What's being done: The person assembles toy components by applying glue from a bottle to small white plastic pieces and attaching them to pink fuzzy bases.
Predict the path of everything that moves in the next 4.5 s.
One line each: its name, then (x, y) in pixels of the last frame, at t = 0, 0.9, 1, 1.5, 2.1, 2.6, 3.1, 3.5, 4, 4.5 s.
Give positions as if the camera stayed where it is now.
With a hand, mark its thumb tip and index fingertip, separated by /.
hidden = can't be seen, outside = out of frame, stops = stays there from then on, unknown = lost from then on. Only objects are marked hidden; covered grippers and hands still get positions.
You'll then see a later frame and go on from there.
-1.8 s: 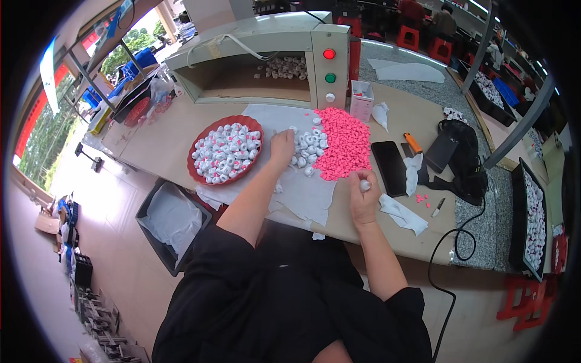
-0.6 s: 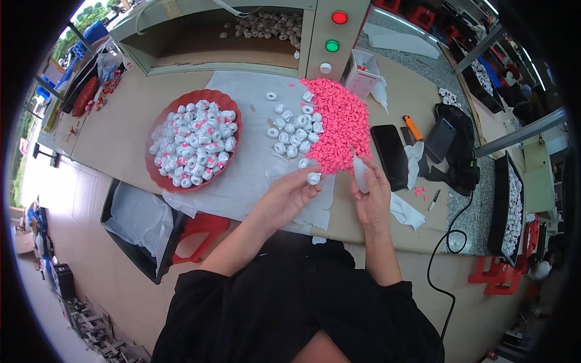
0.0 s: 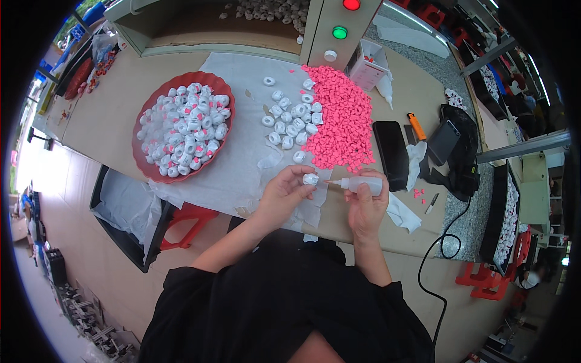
translucent glue bottle: (362, 185) (354, 195) (354, 195) (353, 195) stops
right hand: (361, 185)/(366, 177) (347, 199)/(358, 189) (347, 199)/(357, 189) (346, 199)/(357, 189) (343, 199)/(356, 189) (340, 199)/(355, 189) (337, 201)/(353, 190) (333, 203)/(351, 191) (335, 201)/(353, 191) (338, 201)/(353, 191)

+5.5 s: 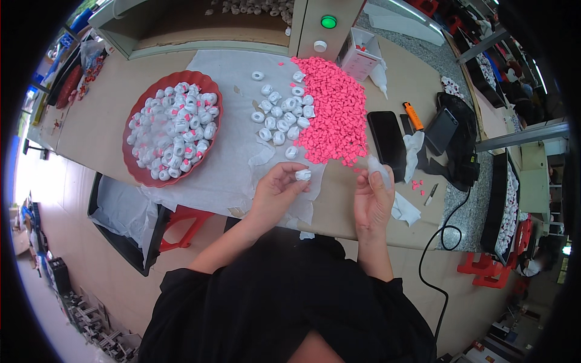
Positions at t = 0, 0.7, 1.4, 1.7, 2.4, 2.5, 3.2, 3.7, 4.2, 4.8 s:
translucent glue bottle: (379, 172) (381, 178) (356, 170) (353, 166) (347, 171) (349, 169) (354, 188) (348, 189) (344, 190) (336, 198)
white plastic toy piece: (303, 175) (314, 184) (314, 185) (313, 185) (313, 185) (313, 185) (313, 183) (317, 190) (312, 186) (307, 187)
small pink piece: hidden hidden hidden (342, 160) (335, 163) (337, 162) (328, 186) (322, 192) (319, 185) (312, 188)
left hand: (306, 185)/(307, 171) (316, 194)/(316, 181) (317, 195)/(317, 181) (316, 196)/(317, 181) (316, 194)/(317, 179) (315, 194)/(317, 179) (315, 192)/(318, 178) (315, 198)/(321, 184) (312, 193)/(318, 182) (309, 190)/(313, 181)
right hand: (378, 175)/(380, 168) (383, 175)/(382, 169) (348, 166)/(353, 163) (348, 164)/(354, 162) (345, 172)/(347, 165) (344, 170)/(347, 164) (332, 189)/(335, 183) (324, 195)/(332, 188) (320, 191)/(321, 184) (318, 194)/(318, 187)

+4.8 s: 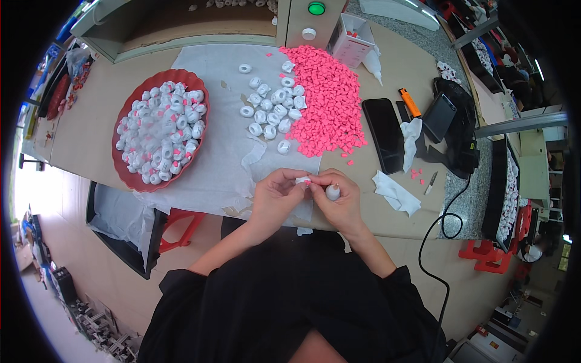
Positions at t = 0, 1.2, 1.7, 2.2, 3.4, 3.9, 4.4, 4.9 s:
translucent glue bottle: (333, 191) (327, 196) (326, 198) (333, 175) (346, 181) (342, 182) stops
white plastic toy piece: (283, 146) (283, 146) (283, 146) (283, 146) (297, 168) stops
left hand: (305, 185)/(308, 175) (304, 180)/(307, 172) (304, 179)/(308, 172) (195, 142)/(190, 129) (301, 176)/(302, 160) stops
right hand: (314, 188)/(313, 181) (311, 188)/(313, 180) (311, 189)/(315, 180) (331, 177)/(335, 162) (336, 185)/(350, 172) (332, 186)/(346, 174) (331, 186)/(345, 174) (326, 188)/(344, 176)

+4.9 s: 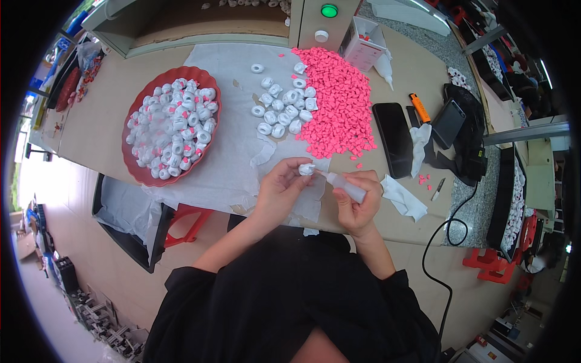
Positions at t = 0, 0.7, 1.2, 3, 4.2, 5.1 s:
translucent glue bottle: (348, 187) (347, 188) (348, 188) (367, 171) (351, 183) (344, 193)
white plastic toy piece: (306, 169) (305, 168) (305, 168) (317, 179) (317, 182) (312, 182)
small pink piece: hidden hidden hidden (354, 158) (322, 184) (318, 183)
left hand: (309, 180)/(312, 162) (309, 179)/(310, 162) (308, 178)/(309, 162) (319, 190)/(321, 174) (315, 187)/(323, 176) (315, 187)/(319, 176)
right hand: (334, 190)/(352, 179) (332, 191)/(351, 180) (335, 190)/(352, 179) (360, 168)/(367, 164) (327, 186)/(333, 182) (324, 188)/(323, 181)

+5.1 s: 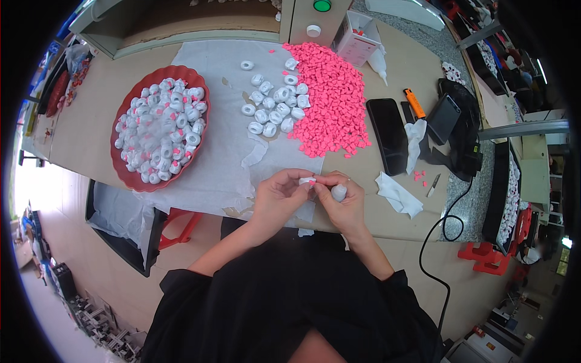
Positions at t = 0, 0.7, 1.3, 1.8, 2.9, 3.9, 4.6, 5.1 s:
translucent glue bottle: (339, 191) (339, 192) (337, 193) (332, 184) (357, 167) (346, 185) stops
white plastic toy piece: (255, 128) (255, 128) (255, 128) (255, 128) (302, 168) stops
left hand: (308, 187)/(313, 175) (307, 185)/(312, 176) (306, 185)/(312, 177) (206, 134)/(199, 120) (306, 176)/(305, 159) (303, 179)/(300, 162) stops
right hand: (318, 187)/(317, 180) (318, 188)/(316, 183) (316, 189)/(315, 184) (335, 181)/(332, 171) (357, 167)/(360, 159) (339, 189)/(349, 178) (335, 188)/(348, 177) (331, 189)/(347, 178)

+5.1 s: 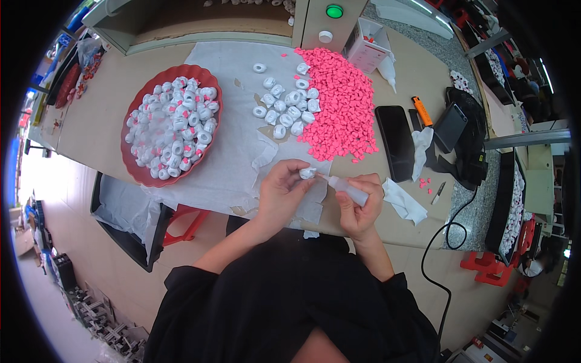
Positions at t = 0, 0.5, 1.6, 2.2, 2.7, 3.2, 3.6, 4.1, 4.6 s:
translucent glue bottle: (350, 190) (350, 191) (350, 191) (396, 178) (378, 168) (379, 183) (358, 191) (355, 190) (350, 189)
white plastic toy piece: (308, 172) (307, 172) (306, 172) (329, 205) (319, 180) (321, 180) (322, 184) (322, 187) (317, 182)
small pink piece: hidden hidden hidden hidden (360, 157) (352, 177) (328, 188) (326, 190) (323, 183)
left hand: (312, 183)/(308, 166) (311, 182)/(306, 166) (310, 183)/(308, 167) (328, 211)/(329, 196) (324, 191)/(321, 177) (322, 188)/(324, 175) (319, 189)/(326, 177) (320, 191)/(327, 183) (318, 188)/(325, 177)
right hand: (339, 193)/(354, 182) (337, 194)/(355, 183) (340, 193)/(353, 184) (386, 179)/(400, 164) (370, 166)/(371, 160) (357, 177)/(356, 175) (336, 191)/(337, 184) (332, 192)/(333, 186) (327, 187)/(327, 182)

